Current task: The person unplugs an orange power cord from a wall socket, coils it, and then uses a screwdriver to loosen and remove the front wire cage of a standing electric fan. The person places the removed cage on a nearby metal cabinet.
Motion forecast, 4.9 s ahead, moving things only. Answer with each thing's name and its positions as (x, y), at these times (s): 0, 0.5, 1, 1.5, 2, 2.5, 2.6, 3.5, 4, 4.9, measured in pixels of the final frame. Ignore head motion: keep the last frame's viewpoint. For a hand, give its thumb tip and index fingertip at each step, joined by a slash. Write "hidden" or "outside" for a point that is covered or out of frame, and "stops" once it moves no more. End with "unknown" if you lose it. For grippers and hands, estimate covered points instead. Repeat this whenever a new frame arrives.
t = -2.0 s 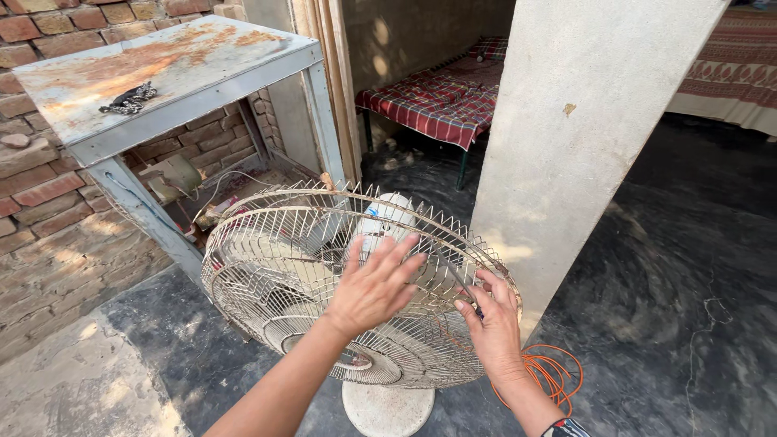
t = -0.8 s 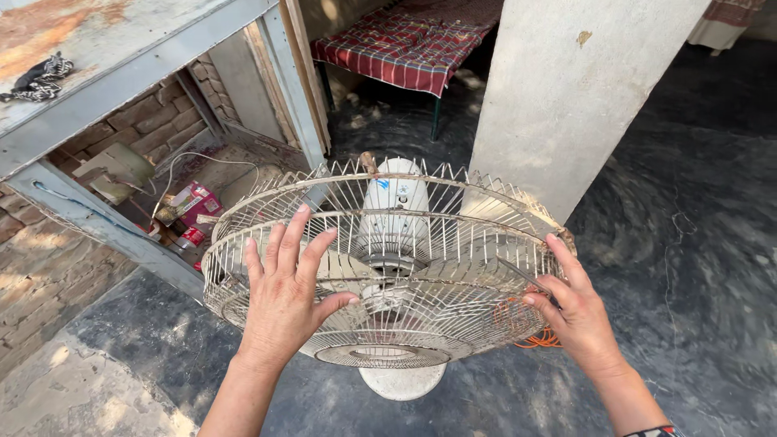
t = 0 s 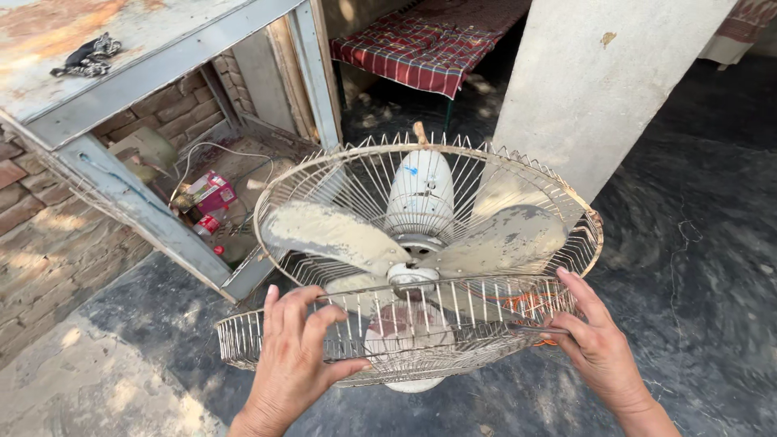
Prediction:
round wire front fan cage: (398, 330) (399, 402) outside outside (27, 360) outside outside outside outside (44, 1)
purple-handled screwdriver: (544, 329) (587, 386) (503, 380) (332, 359) (308, 222) (204, 222) (188, 239) outside outside outside
left hand: (363, 367)/(338, 312) outside/(351, 417) outside outside outside outside outside outside outside outside
right hand: (545, 335)/(548, 321) (581, 392)/(581, 372) (497, 394)/(505, 373) (330, 376)/(335, 354) (278, 253)/(288, 226) (200, 229)/(206, 225) (179, 237)/(185, 235) outside outside outside

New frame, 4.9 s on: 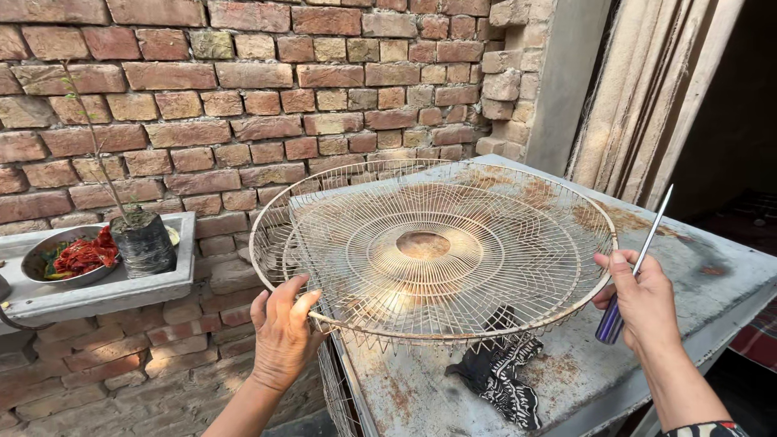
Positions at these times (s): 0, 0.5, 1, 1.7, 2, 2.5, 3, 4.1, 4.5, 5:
round wire front fan cage: (427, 249) (428, 242) (429, 248) (401, 255) (401, 255) (401, 255) (401, 255) (401, 255) (401, 255) hidden
purple-handled screwdriver: (633, 269) (620, 315) (634, 351) outside outside hidden hidden hidden hidden hidden
left hand: (326, 334)/(316, 290) (330, 334)/(323, 290) (323, 355)/(321, 299) outside outside unknown
right hand: (620, 255)/(614, 257) (605, 304)/(643, 283) (623, 348)/(639, 321) outside outside unknown

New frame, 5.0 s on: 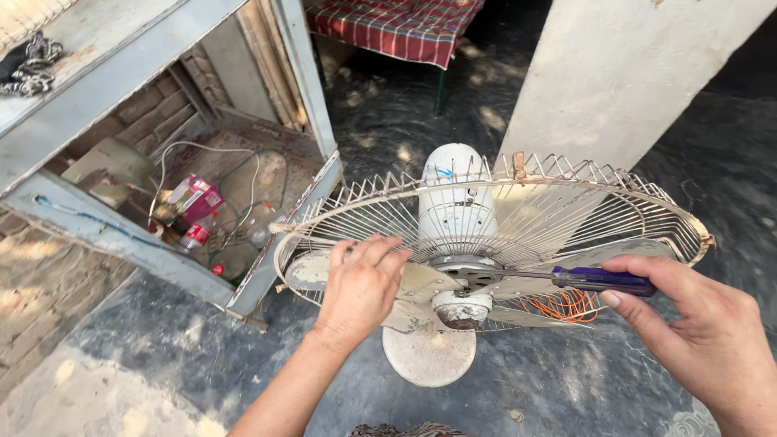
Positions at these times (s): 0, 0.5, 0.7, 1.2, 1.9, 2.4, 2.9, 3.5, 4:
purple-handled screwdriver: (568, 278) (547, 271) (542, 266) (507, 269) (491, 272) (491, 273) hidden hidden hidden
left hand: (398, 273)/(406, 250) (402, 268)/(409, 250) (404, 270)/(410, 253) (402, 277)/(414, 254) (405, 277)/(418, 259) (408, 275)/(422, 256) (471, 278)/(499, 252) (479, 271)/(501, 256) (486, 272)/(506, 254)
right hand: (607, 298)/(612, 260) (574, 281)/(575, 252) (572, 278)/(568, 247) (534, 276)/(527, 248) (508, 280)/(506, 256) (501, 281)/(502, 253) (493, 287)/(520, 205) (483, 287)/(489, 265) (487, 285)/(491, 269)

